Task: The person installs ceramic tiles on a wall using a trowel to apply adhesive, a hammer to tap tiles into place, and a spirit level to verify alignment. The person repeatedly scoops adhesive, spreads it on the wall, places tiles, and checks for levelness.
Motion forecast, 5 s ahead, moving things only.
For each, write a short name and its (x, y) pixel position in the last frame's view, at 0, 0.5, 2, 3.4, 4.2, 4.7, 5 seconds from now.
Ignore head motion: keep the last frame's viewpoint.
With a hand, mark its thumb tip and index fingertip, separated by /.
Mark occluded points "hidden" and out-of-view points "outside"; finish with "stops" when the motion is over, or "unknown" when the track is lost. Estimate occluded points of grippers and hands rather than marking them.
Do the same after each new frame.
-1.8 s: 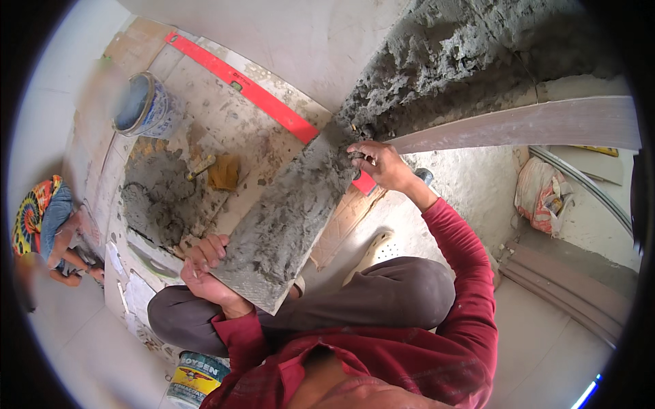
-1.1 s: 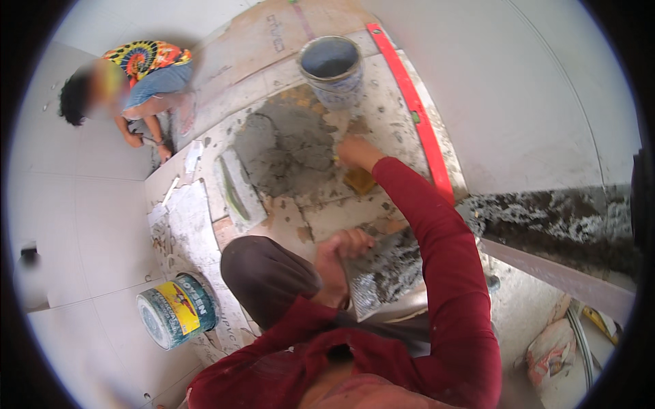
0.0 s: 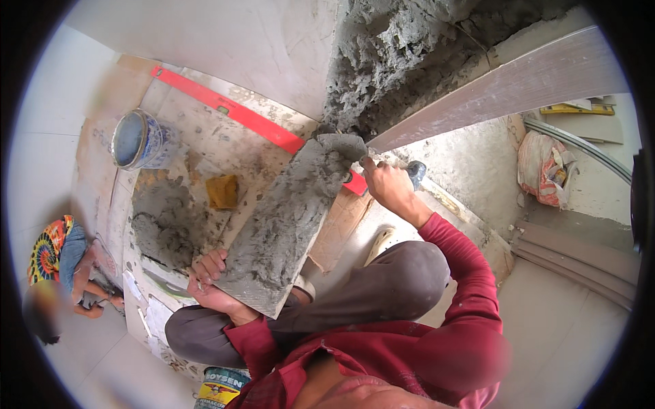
long ceramic tile coated with mortar: (287, 220) (283, 230) (267, 257) (280, 227) (275, 238) (286, 226) (288, 225)
pointed metal trowel: (346, 149) (344, 169) (134, 215) (335, 128) (312, 178) (357, 147) (347, 131)
left hand: (189, 272)/(206, 281) (195, 277)/(212, 285) (226, 269)/(242, 277) (206, 282)/(227, 288) (207, 283)/(229, 288) (204, 277)/(222, 286) (199, 276)/(217, 285)
right hand: (370, 173)/(371, 160) (368, 196)/(369, 184) (160, 225)/(153, 213) (353, 145)/(353, 143) (345, 195)/(344, 183) (377, 179)/(378, 170) (363, 161)/(364, 153)

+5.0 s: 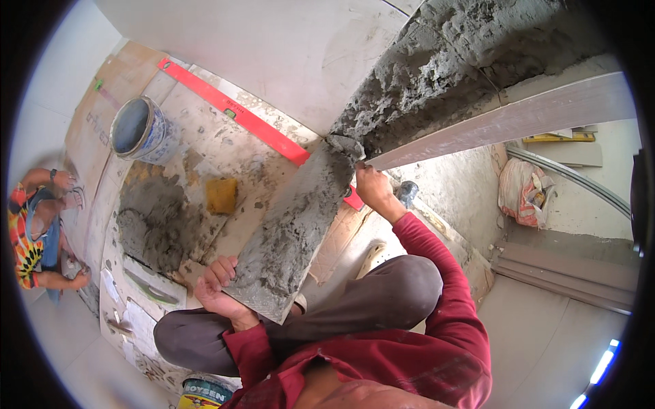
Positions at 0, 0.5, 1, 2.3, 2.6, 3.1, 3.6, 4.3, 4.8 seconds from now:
long ceramic tile coated with mortar: (295, 233) (292, 236) (295, 235) (294, 231) (293, 236) (291, 253) (276, 263) (288, 241) (287, 227)
pointed metal trowel: (349, 149) (348, 171) (346, 201) (357, 210) (342, 235) (137, 85) (164, 196) (253, 169) (358, 233)
left hand: (199, 279)/(216, 291) (199, 281)/(215, 293) (196, 282)/(213, 294) (184, 275)/(204, 292) (190, 276)/(209, 292) (217, 279)/(235, 290) (230, 280)/(246, 292) (200, 283)/(217, 294) (178, 273)/(197, 288)
right hand: (362, 179)/(362, 171) (365, 196)/(362, 188) (372, 227)/(367, 216) (378, 240)/(380, 237) (377, 263)/(369, 259) (142, 164)/(121, 90) (183, 211)/(188, 205) (290, 203)/(278, 191) (375, 256)/(372, 258)

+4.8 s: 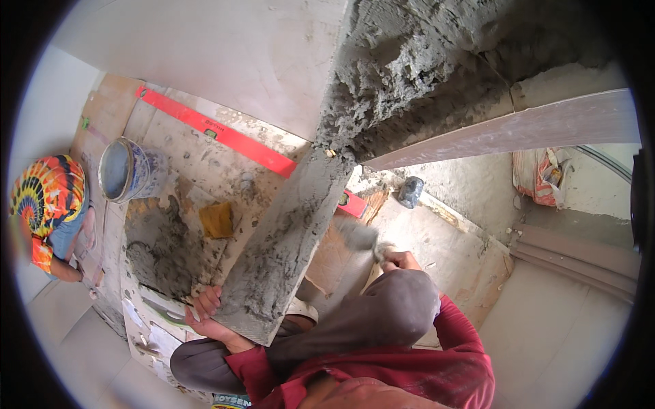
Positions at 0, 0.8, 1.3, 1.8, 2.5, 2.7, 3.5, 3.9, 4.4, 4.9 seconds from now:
long ceramic tile coated with mortar: (283, 245) (280, 241) (276, 245) (282, 246) (279, 252) (270, 261) (279, 250) (281, 248) (278, 244) (272, 245)
pointed metal trowel: (361, 238) (326, 256) (326, 256) (326, 256) (326, 256) (326, 256) (326, 256) (326, 256) (322, 255) (364, 208)
small pale stone chip: (331, 153) hidden hidden hidden (314, 158) (279, 161) hidden hidden hidden hidden
left hand: (183, 306)/(203, 317) (182, 304)/(201, 316) (185, 308)/(204, 319) (188, 308)/(208, 319) (189, 308)/(210, 320) (189, 308)/(210, 321) (184, 307)/(204, 318) (180, 307)/(201, 318) (171, 300)/(193, 312) (167, 291)/(188, 307)
right hand: (381, 262)/(379, 262) (328, 156)/(330, 157) (329, 153)/(333, 155) (330, 154)/(336, 156) (328, 161)/(321, 160) (283, 169)/(284, 167) (242, 195)/(237, 193) (347, 265)/(343, 250) (352, 251)/(350, 243) (396, 228)/(396, 237)

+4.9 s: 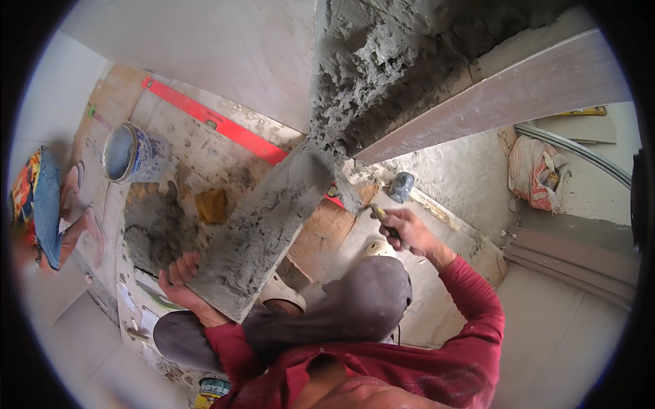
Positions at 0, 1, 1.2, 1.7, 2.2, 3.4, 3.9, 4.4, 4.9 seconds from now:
long ceramic tile coated with mortar: (262, 230) (264, 231) (266, 230) (265, 232) (266, 233) (268, 235) (252, 255) (254, 261) (265, 248)
pointed metal trowel: (351, 196) (338, 160) (338, 160) (342, 173) (340, 169) (336, 172) (130, 119) (147, 214) (306, 169)
left hand: (159, 268)/(178, 285) (169, 275)/(188, 289) (170, 274)/(189, 289) (168, 277)/(189, 291) (167, 277)/(188, 292) (173, 276)/(193, 291) (196, 275)/(214, 286) (203, 268)/(219, 281) (178, 285)/(197, 297)
right hand: (383, 219)/(382, 228) (352, 171)/(356, 182) (349, 174)/(350, 191) (353, 204)/(357, 198) (354, 180)/(355, 189) (352, 213)/(359, 200) (179, 178)/(176, 164) (180, 211)/(176, 205) (333, 209)/(333, 199)

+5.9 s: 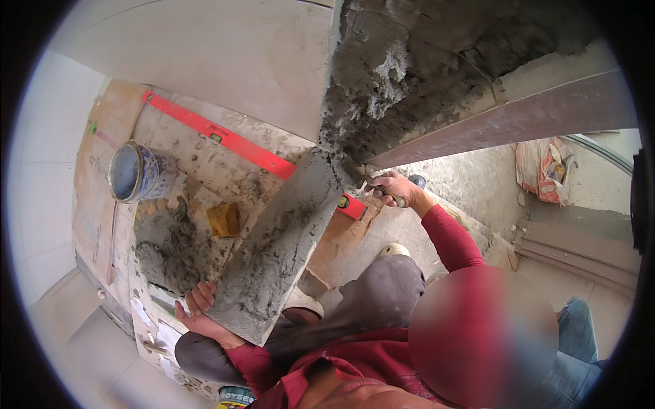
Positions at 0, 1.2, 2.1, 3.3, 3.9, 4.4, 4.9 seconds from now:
long ceramic tile coated with mortar: (278, 245) (273, 246) (274, 243) (263, 284) (256, 284) (256, 279) (263, 277)
pointed metal trowel: (353, 176) (345, 159) (343, 159) (160, 261) (175, 216) (180, 233) (162, 232)
left hand: (174, 301)/(195, 314) (179, 301)/(201, 314) (176, 300)/(199, 313) (204, 302)/(220, 311) stops
right hand: (372, 183)/(368, 191) (356, 167)/(367, 171) (359, 171)/(370, 173) (178, 265)/(181, 261) (191, 218)/(194, 209) (194, 243)/(197, 238) (187, 230)/(198, 224)

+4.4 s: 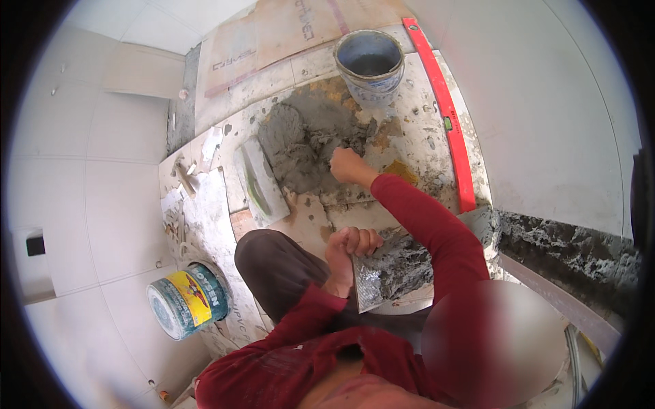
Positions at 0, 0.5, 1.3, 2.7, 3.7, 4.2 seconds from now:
long ceramic tile coated with mortar: (404, 261) (407, 264) (475, 283) (451, 268) (435, 261) (430, 259)
pointed metal trowel: (330, 146) (379, 151) (441, 284) (431, 338) (437, 242) (449, 211)
left hand: (344, 230)/(346, 251) (335, 229)/(340, 251) (423, 210)/(422, 247) (382, 190)/(390, 225) (348, 195)/(376, 169) (344, 188)/(375, 168)
right hand: (332, 166)/(338, 165) (409, 178)/(413, 181) (410, 332)/(433, 322) (449, 370)/(430, 376) (481, 245)/(474, 251) (494, 226)/(479, 248)

